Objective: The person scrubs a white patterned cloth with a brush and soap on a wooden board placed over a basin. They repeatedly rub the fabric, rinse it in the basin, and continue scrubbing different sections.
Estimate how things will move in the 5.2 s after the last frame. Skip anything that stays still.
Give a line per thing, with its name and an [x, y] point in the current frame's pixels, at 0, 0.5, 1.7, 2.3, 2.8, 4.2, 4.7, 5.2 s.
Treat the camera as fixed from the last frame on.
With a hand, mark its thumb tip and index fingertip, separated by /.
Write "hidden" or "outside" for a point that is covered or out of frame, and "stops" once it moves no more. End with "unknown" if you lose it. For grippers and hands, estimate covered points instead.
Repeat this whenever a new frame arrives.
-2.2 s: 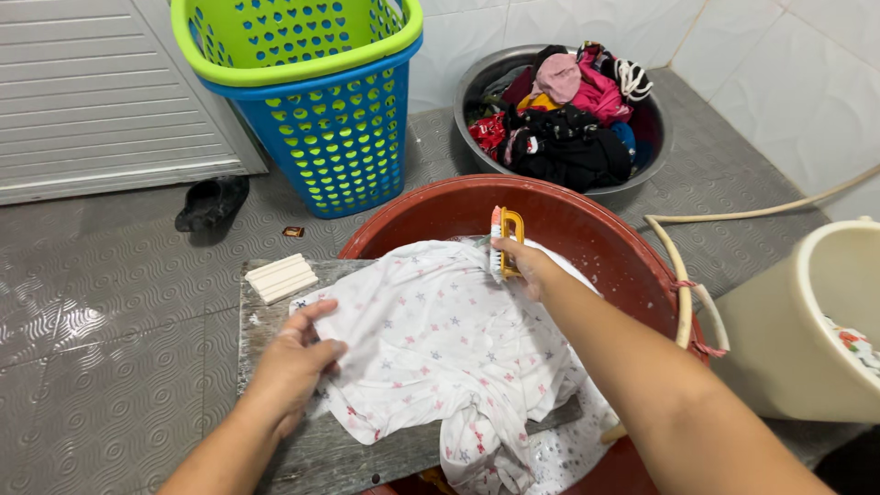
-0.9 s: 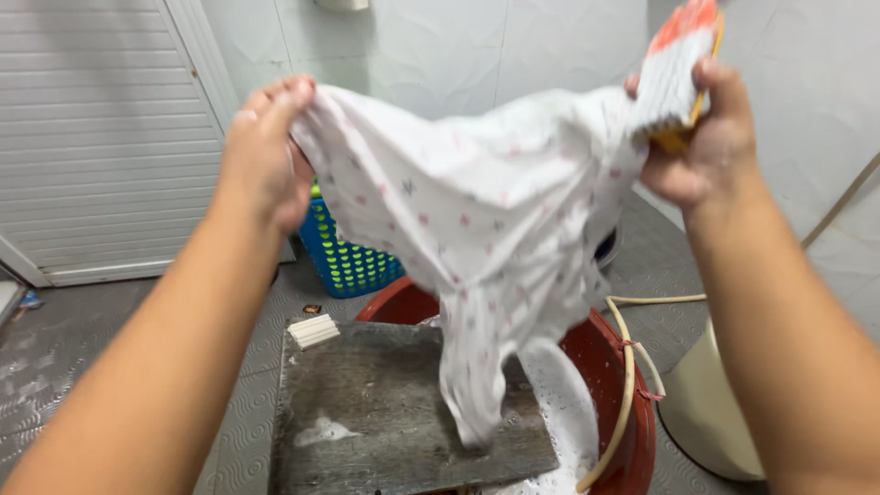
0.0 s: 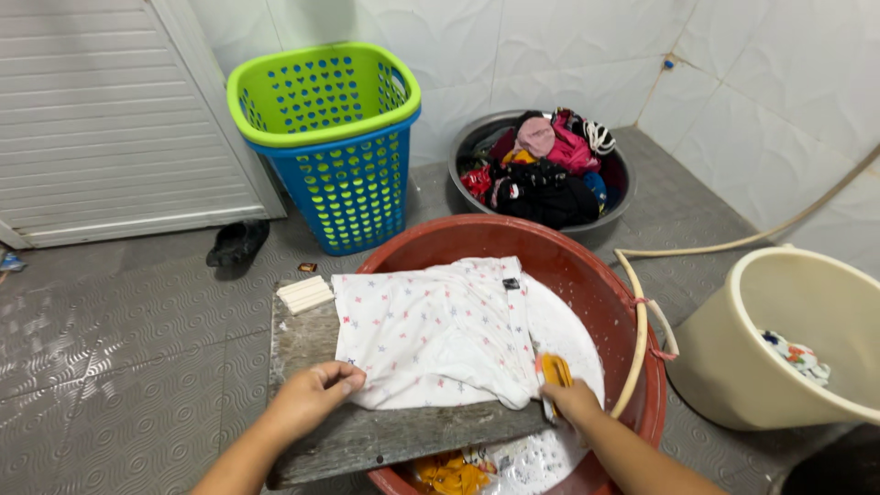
orange scrub brush: [553, 381] [463, 358] [451, 361] [533, 340] [567, 369] [520, 344] [430, 350] [552, 353]
left hand: [357, 385]/[360, 380] [351, 390]/[355, 386] [351, 391]/[360, 377] [354, 385]/[361, 377] [359, 387]/[360, 372] [353, 400]/[352, 395] stops
right hand: [543, 389]/[557, 392] [455, 372]/[462, 363] [446, 390]/[461, 363] [527, 368]/[527, 339] [560, 385]/[583, 372] [508, 368]/[506, 341] [437, 383]/[428, 355] [548, 347]/[565, 344]

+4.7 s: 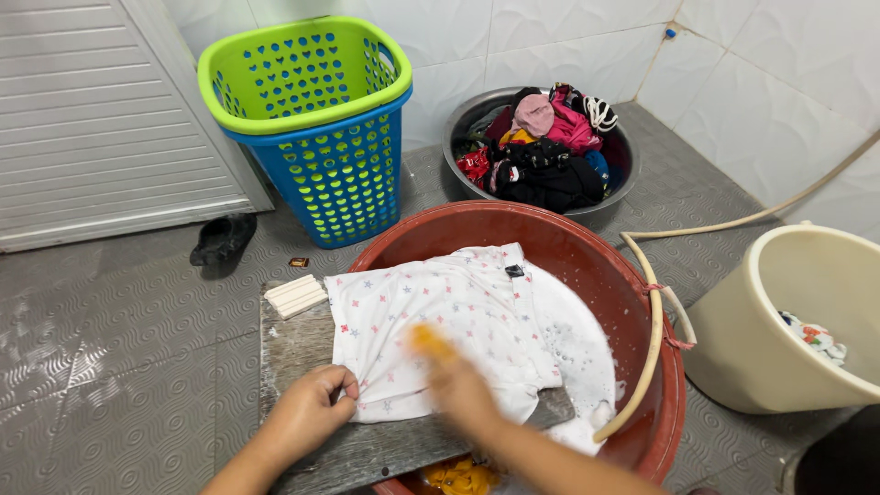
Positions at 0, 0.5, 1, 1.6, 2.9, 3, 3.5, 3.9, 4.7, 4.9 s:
white star-patterned shirt: [443, 323] [441, 337] [441, 337] [447, 346] [443, 353] [443, 353] [436, 352] [448, 334] [435, 343] [436, 351]
orange scrub brush: [430, 345] [557, 341] [552, 319] [580, 362] [589, 354] [583, 346] [515, 316] [409, 317] [410, 311] [433, 299]
left hand: [350, 403]/[350, 397] [351, 404]/[357, 390] [355, 373]/[358, 373] [349, 397]/[352, 374] [357, 412]/[360, 401] [356, 412]/[361, 403] [349, 422]/[351, 419] [348, 423]/[349, 420] [350, 423]/[349, 421] [350, 416]/[350, 409]
right hand: [439, 380]/[429, 351] [553, 335]/[570, 330] [546, 330]/[550, 327] [565, 374]/[581, 373] [569, 364]/[586, 359] [561, 358]/[574, 349] [493, 342]/[490, 320] [424, 340]/[416, 329] [425, 324]/[417, 318] [426, 326]/[424, 318]

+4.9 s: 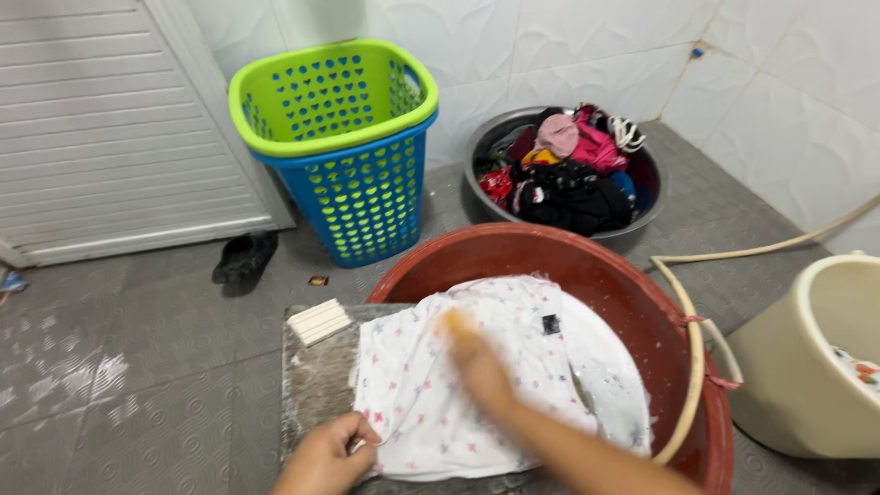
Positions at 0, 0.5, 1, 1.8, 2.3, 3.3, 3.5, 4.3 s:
white star-patterned shirt: [461, 382] [463, 377] [464, 383] [531, 404] [520, 391] [522, 380] [515, 392] [499, 385]
orange scrub brush: [458, 327] [557, 320] [554, 377] [630, 394] [587, 386] [481, 371] [430, 388] [401, 393]
left hand: [372, 452]/[372, 444] [376, 436]/[372, 435] [380, 423]/[387, 417] outside [454, 315]/[447, 297] [396, 392]/[378, 358] [376, 397]/[366, 374] [360, 419]/[346, 409]
right hand: [450, 357]/[448, 347] [550, 333]/[561, 308] [535, 390]/[547, 386] [639, 419]/[643, 391] [572, 394]/[580, 398] [477, 400]/[482, 350] [458, 419]/[450, 383] [444, 388]/[426, 392]

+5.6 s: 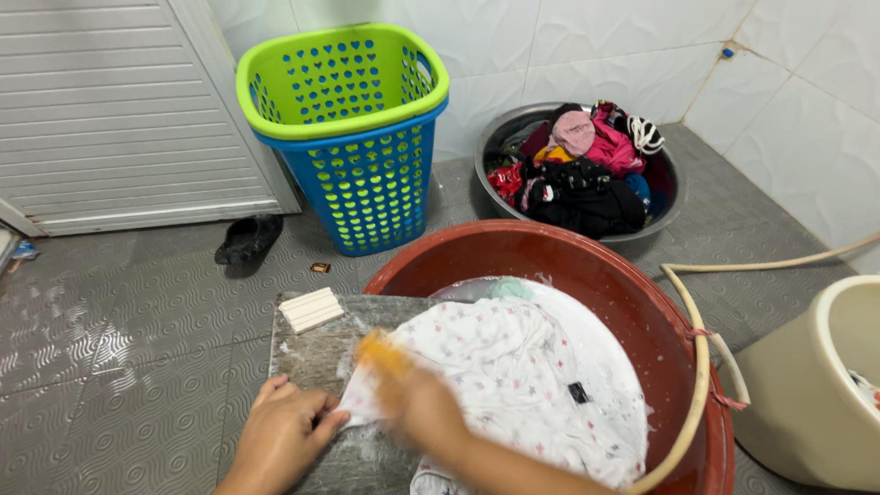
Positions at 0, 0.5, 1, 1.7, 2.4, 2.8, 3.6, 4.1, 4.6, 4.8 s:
white star-patterned shirt: [492, 385] [493, 380] [470, 382] [495, 394] [485, 386] [477, 378] [460, 390] [457, 387] [464, 391] [472, 400]
orange scrub brush: [384, 356] [421, 354] [531, 343] [609, 362] [600, 351] [551, 331] [466, 320] [514, 307] [565, 371] [627, 385]
left hand: [348, 418]/[336, 411] [344, 418]/[332, 408] [345, 418]/[331, 410] [391, 375]/[352, 373] [381, 341]/[386, 347] [388, 333]/[387, 341] [337, 366]/[332, 369] [350, 368]/[347, 367] [345, 360]/[342, 362] [346, 362]/[343, 361]
right hand: [386, 377]/[380, 367] [434, 391]/[431, 356] [496, 357]/[491, 346] [595, 376]/[610, 354] [587, 361]/[602, 356] [540, 355]/[549, 336] [463, 342]/[457, 327] [498, 334]/[492, 319] [555, 397]/[548, 367] [608, 415]/[610, 384]

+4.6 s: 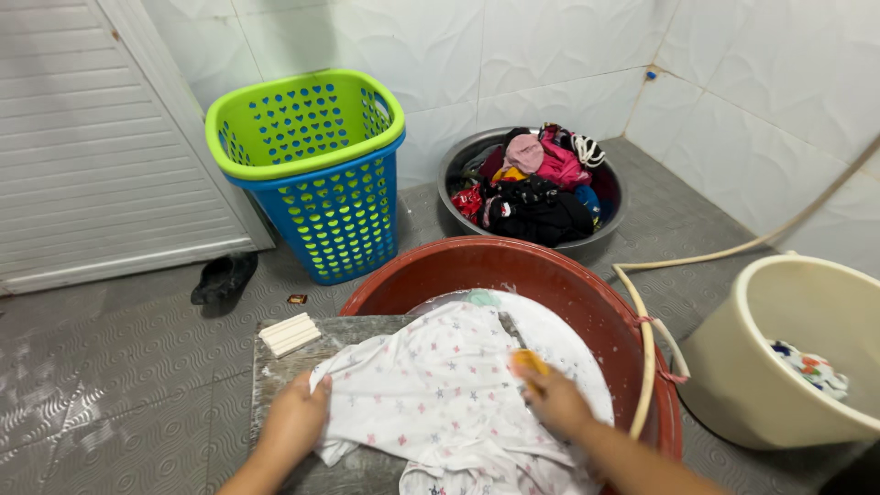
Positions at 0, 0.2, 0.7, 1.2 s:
white star-patterned shirt: [440, 396] [450, 406] [496, 421] [489, 441]
orange scrub brush: [529, 367] [586, 375] [597, 382] [597, 382]
left hand: [328, 378]/[325, 382] [329, 382]/[326, 382] [413, 339]/[447, 359] [402, 324]/[500, 340]
right hand: [524, 393]/[516, 367] [574, 405]/[574, 377] outside/[500, 440] [537, 443]/[530, 449]

